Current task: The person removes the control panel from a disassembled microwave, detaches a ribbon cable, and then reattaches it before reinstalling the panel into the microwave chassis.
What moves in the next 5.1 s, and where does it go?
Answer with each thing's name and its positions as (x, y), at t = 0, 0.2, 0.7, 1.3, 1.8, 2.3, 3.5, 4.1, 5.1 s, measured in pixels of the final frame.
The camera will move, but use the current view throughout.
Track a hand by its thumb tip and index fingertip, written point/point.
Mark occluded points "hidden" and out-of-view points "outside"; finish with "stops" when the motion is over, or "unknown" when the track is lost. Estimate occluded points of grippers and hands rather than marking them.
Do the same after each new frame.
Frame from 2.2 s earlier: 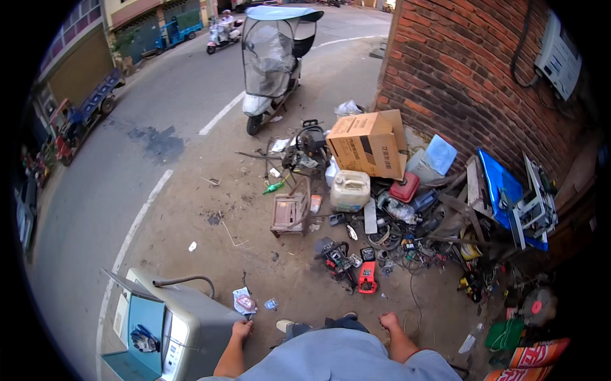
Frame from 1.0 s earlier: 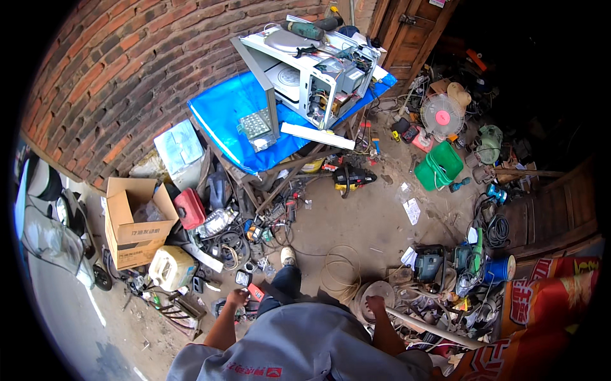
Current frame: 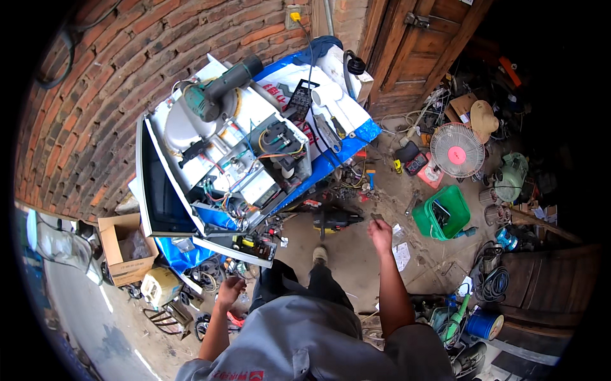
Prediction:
black membrane keypad with ribbon cable: (300, 99) (300, 99) (299, 102) (330, 68) (289, 224) (236, 288) (293, 269) (287, 225) (272, 236)
silver microwave control panel: (236, 250) (236, 250) (236, 250) (236, 250) (236, 250) (236, 250) (231, 244) (217, 244) (220, 245)
left hand: (242, 281)/(244, 282) (243, 285)/(243, 285) (259, 343)/(263, 346) (256, 306)/(258, 307) (250, 257)/(251, 239) (249, 325)/(244, 313) (228, 244)/(244, 235) (215, 239)/(230, 233) (205, 239)/(223, 228)
right hand: (371, 221)/(369, 223) (363, 190)/(359, 192) (290, 125)/(296, 107) (382, 74)/(368, 74) (356, 210)/(341, 212) (272, 304)/(266, 285) (315, 288)/(309, 283) (302, 245)/(295, 233) (283, 260)/(275, 248)

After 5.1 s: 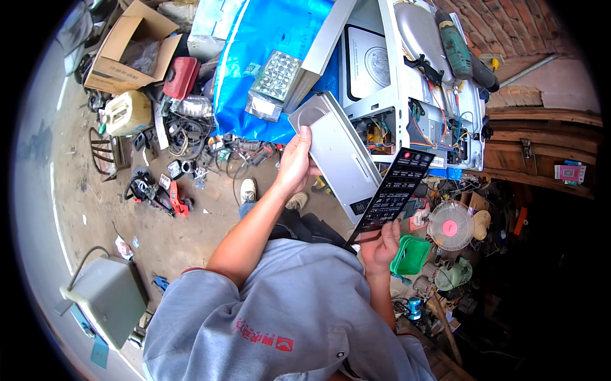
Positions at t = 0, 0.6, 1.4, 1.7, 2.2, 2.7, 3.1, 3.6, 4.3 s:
black membrane keypad with ribbon cable: (391, 195) (345, 180) (343, 176) (345, 177) (338, 173) (342, 175) (344, 176) (342, 170) (332, 154)
silver microwave control panel: (338, 157) (347, 160) (340, 162) (347, 163) (352, 166) (351, 167) (347, 166) (340, 154) (328, 150)
left hand: (301, 127)/(323, 132) (293, 137)/(327, 142) (310, 145)/(327, 147) (303, 143)/(325, 147) (297, 140)/(319, 144) (300, 143)/(323, 148) (301, 144)/(324, 148) (306, 144)/(326, 150) (313, 137)/(334, 136)
right hand: (388, 224)/(387, 208) (371, 205)/(378, 202) (373, 196)/(383, 196) (381, 206)/(400, 193) (369, 198)/(385, 188) (369, 197)/(382, 189) (371, 198)/(382, 190) (368, 193)/(389, 176) (371, 171)/(381, 163)

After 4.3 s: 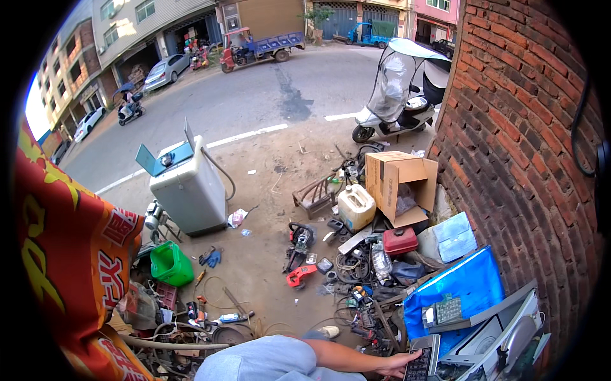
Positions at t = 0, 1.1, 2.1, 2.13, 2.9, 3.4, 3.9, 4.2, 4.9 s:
black membrane keypad with ribbon cable: (417, 367) (409, 373) (409, 378) (408, 378) (379, 363) (384, 366) stops
silver microwave control panel: (425, 360) (420, 367) (420, 363) (420, 362) (415, 374) (414, 374) (412, 372) stops
right hand: outside outside outside outside outside/(385, 377) outside/(388, 378) stops

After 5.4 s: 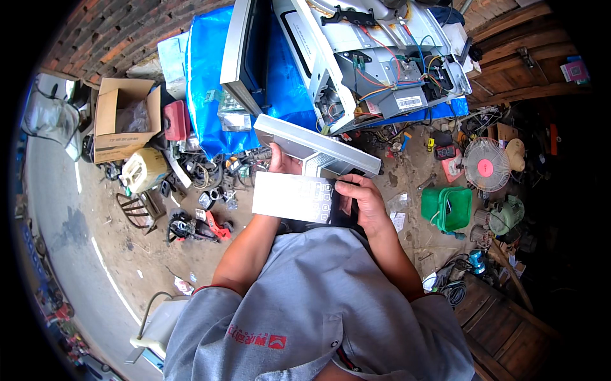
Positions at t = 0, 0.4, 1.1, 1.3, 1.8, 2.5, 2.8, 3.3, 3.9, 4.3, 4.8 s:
black membrane keypad with ribbon cable: (305, 198) (315, 195) (324, 192) (329, 189) (336, 178) (331, 165) (331, 160) (326, 158) (328, 156) (319, 160) (326, 166)
silver microwave control panel: (318, 150) (317, 150) (319, 149) (321, 148) (321, 149) (322, 149) (322, 147) (320, 145) (322, 142) (314, 150) (334, 162)
left hand: (270, 143)/(297, 134) (270, 145)/(296, 134) (269, 149)/(298, 139) (270, 149)/(300, 139) (272, 153)/(309, 149) (259, 154)/(305, 145) (259, 152)/(305, 146) (291, 153)/(307, 150) (293, 153)/(310, 151) (254, 161)/(248, 157) (311, 175)/(310, 152)
right hand: (339, 182)/(333, 179) (362, 178)/(356, 176) (373, 185)/(359, 179) (356, 200)/(341, 198) (351, 186)/(343, 187) (344, 174)/(331, 175) (338, 166)/(329, 176) (334, 165)/(323, 175) (343, 162)/(336, 156) (334, 165)/(332, 158) (338, 173)/(337, 160)

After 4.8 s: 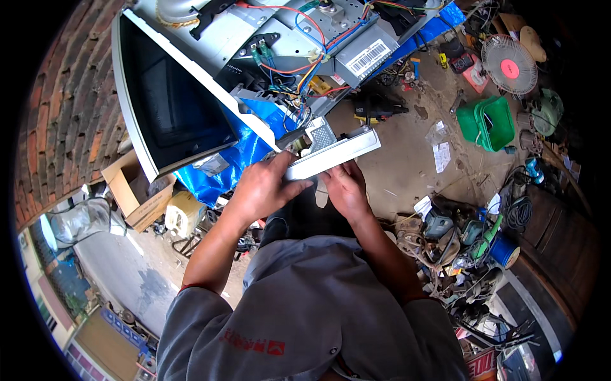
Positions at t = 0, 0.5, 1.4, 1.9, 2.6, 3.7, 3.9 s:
black membrane keypad with ribbon cable: (319, 166) (328, 172) (337, 161) (325, 172) (325, 173) (312, 192) (313, 192)
silver microwave control panel: (327, 157) (316, 145) (323, 145) (328, 148) (321, 156) (296, 154) (296, 154)
left hand: (305, 187)/(293, 162) (300, 175)/(293, 163) (304, 178)/(296, 166) (302, 179)/(296, 167) (294, 175)/(288, 164) (307, 222)/(304, 205) (328, 225)/(316, 196)
right hand: (338, 164)/(333, 146) (347, 175)/(345, 157) (317, 169)/(342, 142) (323, 166)/(337, 138) (348, 171)/(350, 159) (341, 201)/(334, 192) (336, 207)/(335, 192)

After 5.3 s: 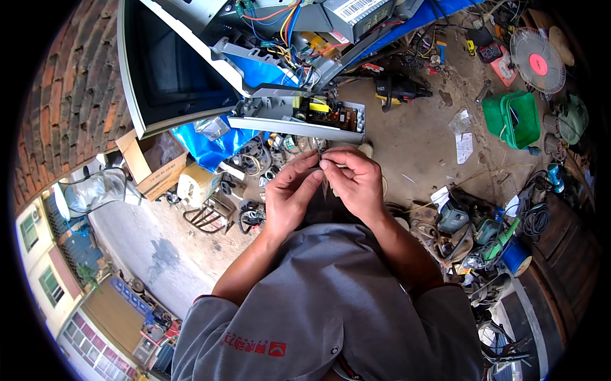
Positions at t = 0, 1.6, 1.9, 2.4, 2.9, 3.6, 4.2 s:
black membrane keypad with ribbon cable: (323, 171) (316, 173) (315, 173) (316, 173) (309, 175) (317, 180) (318, 179)
left hand: (317, 177)/(315, 156) (310, 174)/(313, 162) (308, 173)/(313, 162) (307, 170)/(313, 160) (300, 163)/(305, 153) (310, 168)/(317, 162) (310, 170)/(316, 164)

